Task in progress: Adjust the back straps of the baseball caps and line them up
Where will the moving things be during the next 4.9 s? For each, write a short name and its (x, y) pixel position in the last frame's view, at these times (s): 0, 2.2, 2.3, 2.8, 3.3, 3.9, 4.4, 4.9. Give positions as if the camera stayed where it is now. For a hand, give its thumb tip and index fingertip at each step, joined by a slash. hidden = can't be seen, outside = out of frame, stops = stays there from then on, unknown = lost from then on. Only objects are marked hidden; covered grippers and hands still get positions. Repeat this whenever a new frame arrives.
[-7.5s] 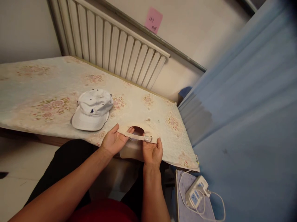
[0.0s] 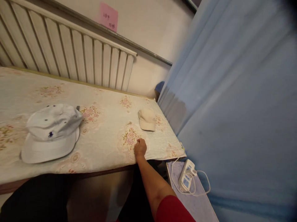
white cap with small navy polo logo: (52, 129) (52, 129) (52, 129) (52, 129) (52, 129) (52, 129) (56, 123) (94, 124)

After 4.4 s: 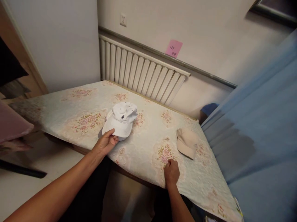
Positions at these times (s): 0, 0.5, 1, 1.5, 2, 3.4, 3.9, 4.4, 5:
white cap with small navy polo logo: (122, 118) (143, 128) (148, 129) (151, 128) (153, 133) (157, 144) (160, 144) stops
left hand: (116, 131)/(114, 128) (135, 141)/(135, 137) (142, 141)/(142, 138) (146, 136)/(145, 134) (149, 141)/(149, 140) (152, 139)/(156, 136) (147, 133)/(151, 133) (149, 137)/(152, 135) (148, 135)/(149, 134)
right hand: (170, 163)/(168, 162) (171, 163)/(168, 162) (171, 162)/(168, 161) (170, 160)/(168, 159) (161, 143)/(159, 141) unknown

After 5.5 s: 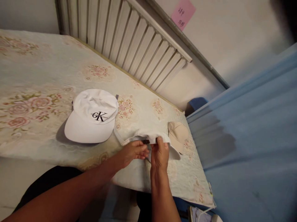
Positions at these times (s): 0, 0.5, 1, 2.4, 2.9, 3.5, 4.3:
white cap with small navy polo logo: (152, 139) (154, 138) (154, 138) (160, 143) (160, 144) (159, 143) (160, 141)
left hand: (147, 147)/(147, 149) (141, 147)/(138, 150) (134, 132)/(133, 127) (148, 146)/(147, 146) (147, 143)/(143, 144) (147, 149)/(145, 145) (146, 143)/(143, 145)
right hand: (159, 137)/(159, 133) (163, 134)/(164, 133) (158, 134)/(159, 134) (154, 137)/(152, 136) (147, 142)/(146, 143) (147, 141)/(149, 143) (153, 142)/(155, 142)

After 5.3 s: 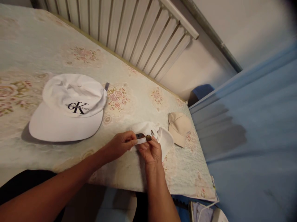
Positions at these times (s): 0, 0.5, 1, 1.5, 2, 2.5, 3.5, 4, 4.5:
right hand: (147, 139)/(152, 139) (147, 138)/(152, 139) (147, 137)/(152, 139) (146, 138)/(151, 139) (144, 139)/(149, 138) (144, 137)/(148, 137) (143, 138)/(147, 138) (140, 139)/(145, 137) (140, 139)/(146, 138)

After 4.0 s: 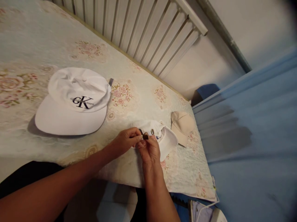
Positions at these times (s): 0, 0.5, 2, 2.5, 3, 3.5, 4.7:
left hand: (144, 137)/(141, 141) (143, 138)/(139, 140) (138, 140)/(138, 141) (138, 137)/(135, 136) (138, 136)/(134, 136) (139, 136)/(137, 135) (139, 138)/(137, 135)
right hand: (144, 136)/(149, 134) (144, 137)/(149, 136) (140, 139)/(146, 135) (137, 138)/(140, 133) (137, 136)/(138, 133) (144, 133)/(146, 134) (139, 135)/(141, 135)

